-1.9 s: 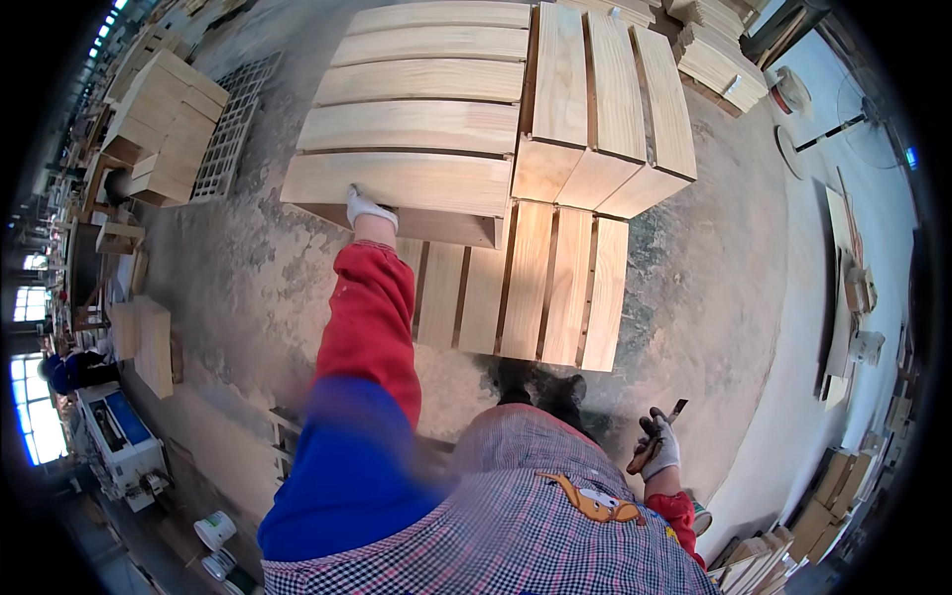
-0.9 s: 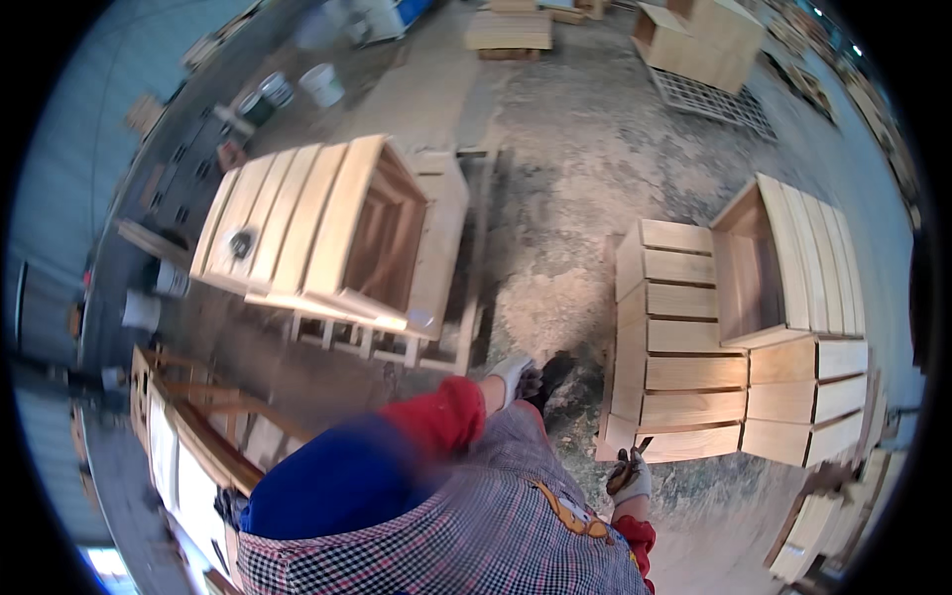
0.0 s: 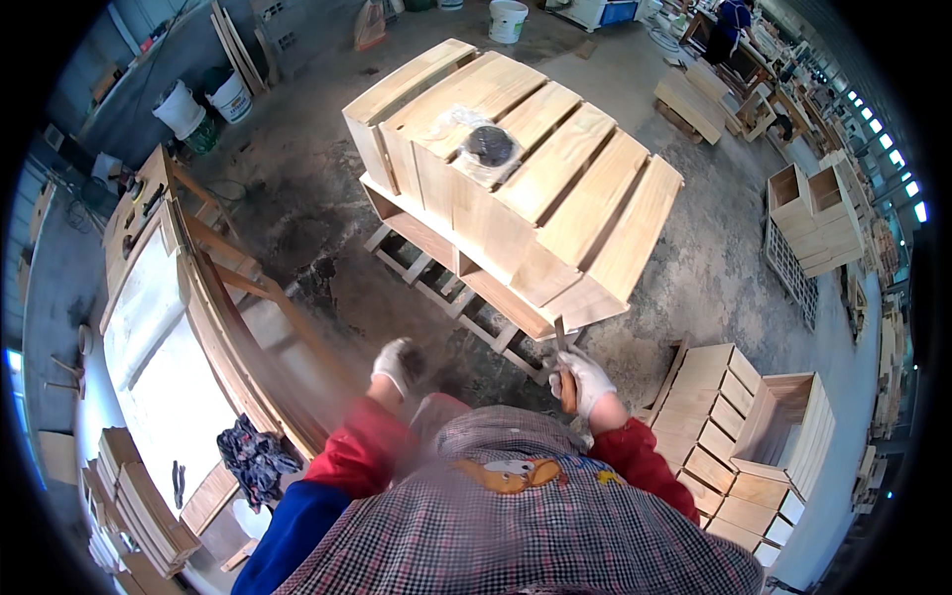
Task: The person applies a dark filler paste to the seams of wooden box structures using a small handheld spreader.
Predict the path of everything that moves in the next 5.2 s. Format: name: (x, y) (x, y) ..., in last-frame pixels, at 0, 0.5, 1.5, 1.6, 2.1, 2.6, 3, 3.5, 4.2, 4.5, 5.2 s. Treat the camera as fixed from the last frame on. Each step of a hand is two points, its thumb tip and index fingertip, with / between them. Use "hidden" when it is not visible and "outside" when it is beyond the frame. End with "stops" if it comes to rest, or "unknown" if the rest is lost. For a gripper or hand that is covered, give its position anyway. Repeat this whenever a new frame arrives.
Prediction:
putty knife with wooden handle: (565, 369) (519, 228) (477, 226) (473, 224) (479, 219) (486, 202) (483, 214) (509, 240) (529, 343) (576, 320) (517, 200)
dark filler lump in plastic wrap: (488, 146) (488, 146) (499, 176) (499, 180) (500, 178) (500, 176) (499, 177) (496, 170) (637, 249) (637, 216) (641, 222)
left hand: (403, 337)/(409, 340) (357, 288)/(362, 286) (484, 179)/(508, 184) (485, 181)/(506, 186) (489, 180)/(501, 181) (487, 179)/(501, 180) (487, 177)/(502, 180) (482, 172)/(515, 167) (621, 245)/(655, 238) (600, 213)/(635, 193) (396, 107)/(397, 125)
right hand: (565, 351)/(562, 348) (515, 218)/(514, 213) (484, 215)/(490, 214) (480, 214)/(487, 213) (483, 208)/(489, 210) (482, 198)/(485, 198) (486, 207)/(491, 205) (518, 238)/(525, 232) (540, 345)/(550, 341) (585, 321)/(590, 312) (528, 190)/(529, 189)

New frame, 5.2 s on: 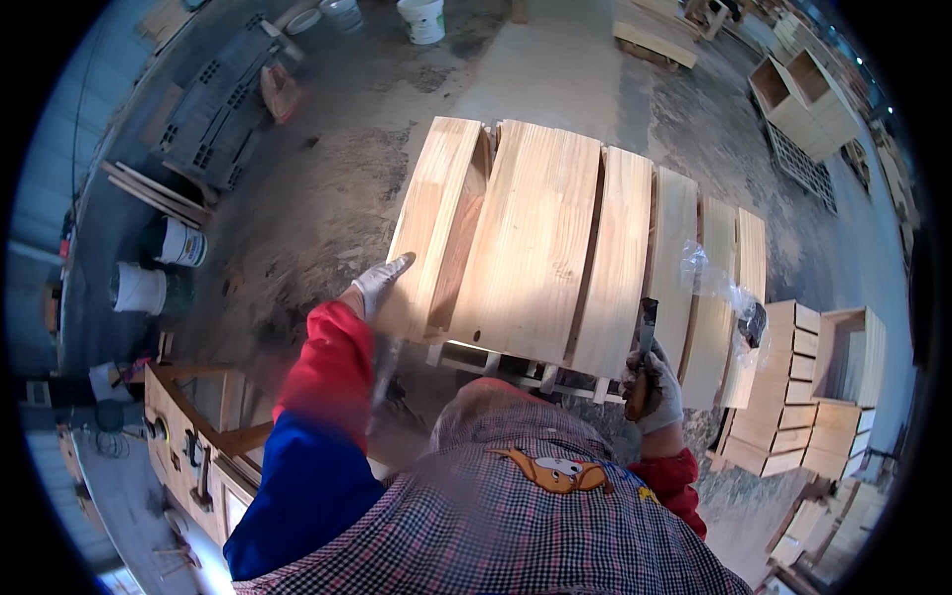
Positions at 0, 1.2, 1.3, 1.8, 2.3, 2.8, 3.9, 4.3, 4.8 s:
putty knife with wooden handle: (641, 361) (651, 474) (650, 476) (708, 472) (757, 425) (771, 390) (773, 381) (774, 383) (770, 371)
open rectangular wooden box frame: (434, 231) (617, 337) (622, 332) (708, 438) (646, 278) (652, 268) (650, 261) (646, 256) (643, 256)
left hand: (413, 258)/(418, 266) (702, 280)/(697, 252) (712, 282)/(705, 253) (694, 463)/(720, 389) (623, 277)/(688, 154) (620, 254)/(684, 137) (611, 236)/(685, 137) (612, 231)/(682, 130) (626, 236)/(677, 127)
right hand: (653, 352)/(642, 333) (661, 473)/(664, 451) (661, 477)/(664, 455) (683, 494)/(718, 461) (735, 451)/(771, 420) (742, 421)/(781, 391) (738, 423)/(775, 384) (740, 424)/(778, 386) (740, 417)/(771, 376)

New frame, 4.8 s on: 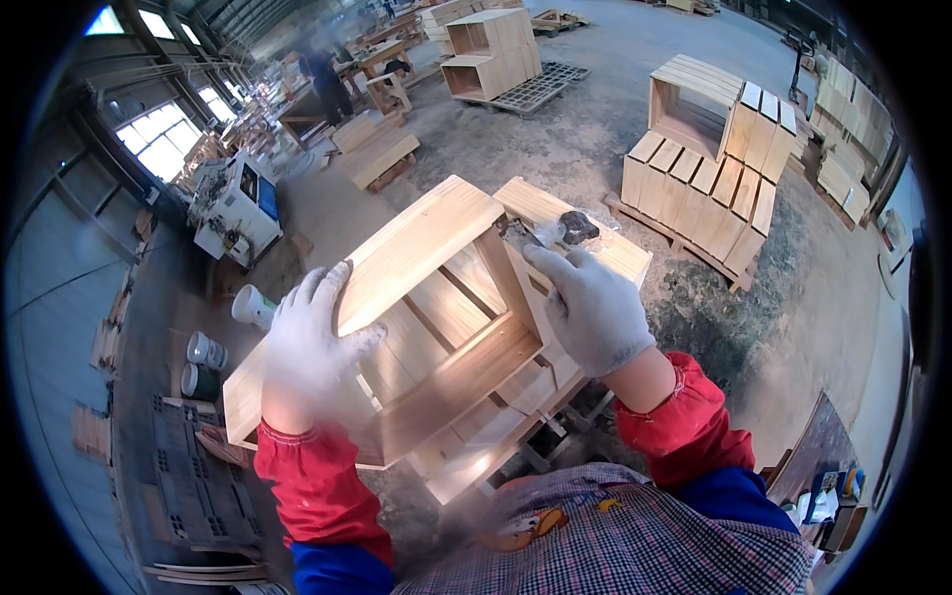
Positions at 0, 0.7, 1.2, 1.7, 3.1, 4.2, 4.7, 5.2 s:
putty knife with wooden handle: (531, 256) (577, 356) (559, 357) (556, 353) (539, 440) (303, 423) (270, 401) (263, 403)
open rectangular wooden box frame: (399, 327) (390, 318) (400, 326) (400, 324) (379, 343) (363, 364) stops
left hand: (377, 333)/(340, 268) (330, 269)/(317, 232) (319, 255)/(307, 230) (316, 256)/(304, 231) (261, 306)/(279, 283) (306, 290)/(327, 261) (310, 283)/(330, 258) (313, 284)/(334, 257)
right hand: (563, 293)/(537, 255) (589, 371)/(575, 347) (569, 374)/(559, 350) (565, 372)/(556, 349) (547, 435)/(527, 411) (296, 429)/(303, 386) (292, 444)/(274, 408) (284, 449)/(270, 414)

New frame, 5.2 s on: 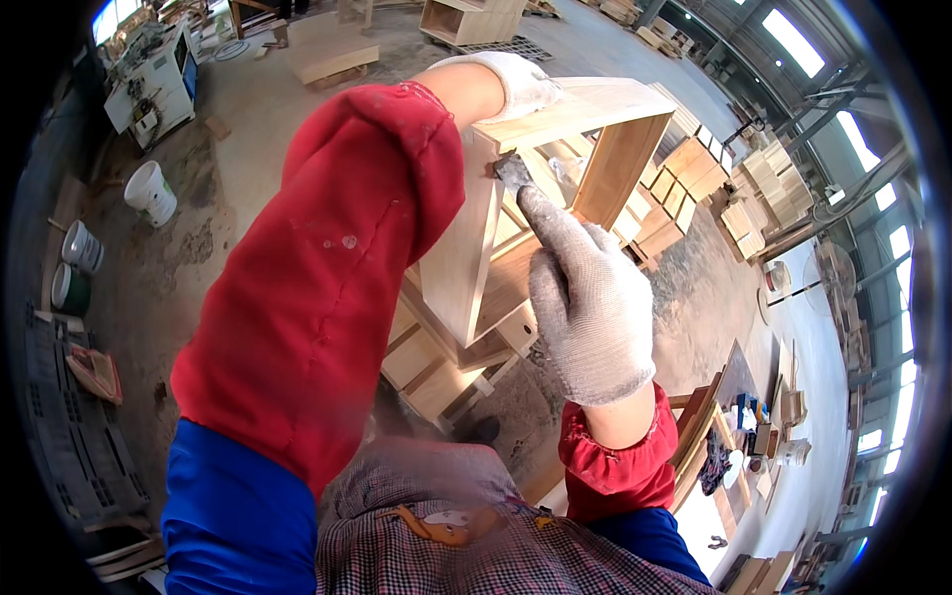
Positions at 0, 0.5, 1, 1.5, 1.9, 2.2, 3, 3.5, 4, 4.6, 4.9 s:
putty knife with wooden handle: (522, 190) (535, 191) (520, 213) (475, 373) (467, 360) (467, 359) (486, 371) (557, 405) (585, 422) (619, 418) (617, 416)
open rectangular wooden box frame: (538, 193) (542, 196) (538, 195) (488, 220) (489, 224) (491, 224) (506, 225) (548, 222) (541, 248) (608, 249) (637, 235)
left hand: (557, 97)/(540, 87) (560, 98)/(545, 90) (561, 114)/(551, 108) (507, 57)/(496, 63) (495, 56)/(494, 49) (493, 57)/(496, 48) (542, 77)/(529, 85) (545, 98)/(550, 99) (486, 346)/(471, 325) (590, 417)/(589, 389) (625, 347)/(621, 327)
right hand: (558, 264)/(541, 208) (554, 263)/(545, 203) (552, 277)/(542, 228) (485, 395)/(481, 366) (479, 384)/(476, 357) (478, 382)/(474, 357) (501, 388)/(490, 364) (555, 417)/(560, 391) (587, 410)/(592, 384) (623, 405)/(628, 383) (626, 400)/(632, 379)

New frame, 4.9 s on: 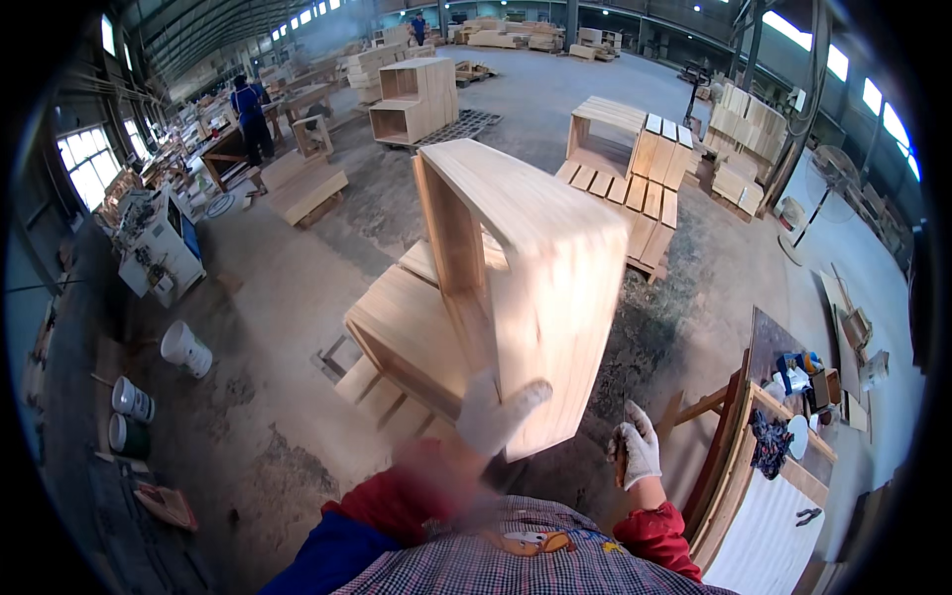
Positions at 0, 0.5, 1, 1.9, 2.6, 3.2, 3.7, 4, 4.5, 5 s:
putty knife with wooden handle: (620, 443) (608, 416) (597, 432) (554, 434) (524, 408) (527, 401) (535, 401) (544, 399) (558, 399) (577, 390)
open rectangular wooden box frame: (521, 283) (478, 222) (479, 212) (489, 243) (508, 258) (509, 257) (504, 257) (497, 257) (491, 249) (494, 243)
left hand: (544, 387)/(542, 369) (482, 199)/(504, 198) (479, 183)/(501, 182) (471, 180)/(492, 172) (457, 174)/(467, 161) (448, 172)/(460, 158) (447, 171)/(456, 161) (449, 172)/(455, 162) (459, 176)/(472, 164) (449, 168)/(453, 161)
right hand: (623, 426)/(627, 403) (608, 404)/(621, 363) (593, 443)/(601, 399) (563, 460)/(554, 415) (535, 455)/(529, 408) (537, 446)/(532, 398) (544, 446)/(539, 399) (553, 441)/(548, 397) (563, 429)/(560, 388) (581, 420)/(576, 383)

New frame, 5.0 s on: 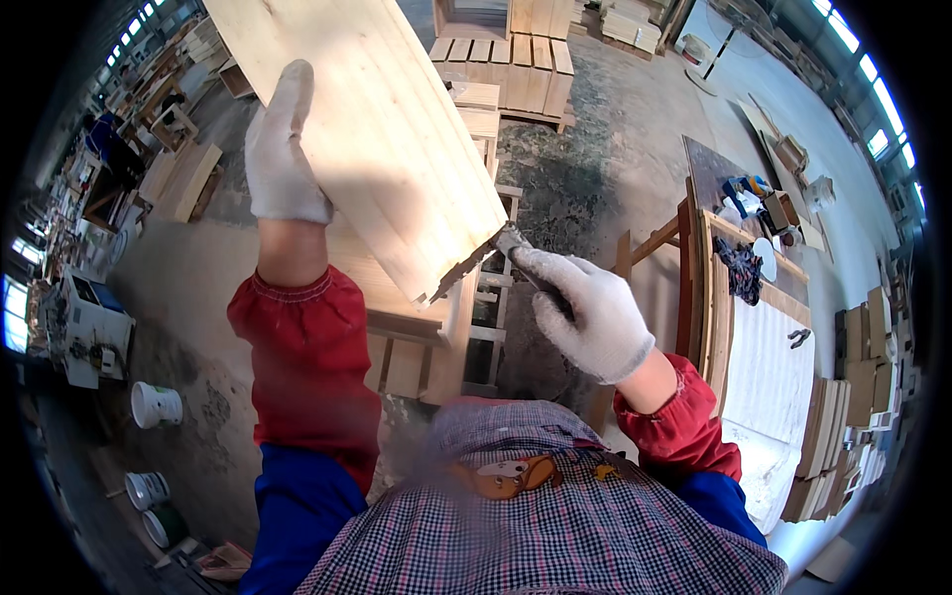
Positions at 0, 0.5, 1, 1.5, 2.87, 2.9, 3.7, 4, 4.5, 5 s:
putty knife with wooden handle: (533, 269) (543, 270) (523, 292) (488, 308) (454, 335) (454, 336) (449, 317) (478, 291) (579, 230) (541, 230)
open rectangular wooden box frame: (372, 134) (364, 134) (375, 143) (394, 149) (390, 162) (391, 162) (390, 158) (393, 159) (377, 150) (364, 149)
left hand: (282, 70)/(292, 65) (274, 83)/(289, 72) (281, 71)/(296, 62) (278, 83)/(294, 65) (297, 69)/(346, 41) (297, 69)/(346, 40) (293, 70)/(334, 41) (285, 77)/(315, 56) (291, 85)/(303, 67) (267, 96)/(287, 78)
right hand: (550, 303)/(529, 261) (560, 298)/(538, 258) (540, 319)/(519, 277) (502, 337)/(483, 295) (485, 376)/(451, 329) (485, 375)/(451, 329) (511, 343)/(459, 310) (546, 303)/(494, 282) (610, 253)/(574, 222) (573, 245)/(540, 220)

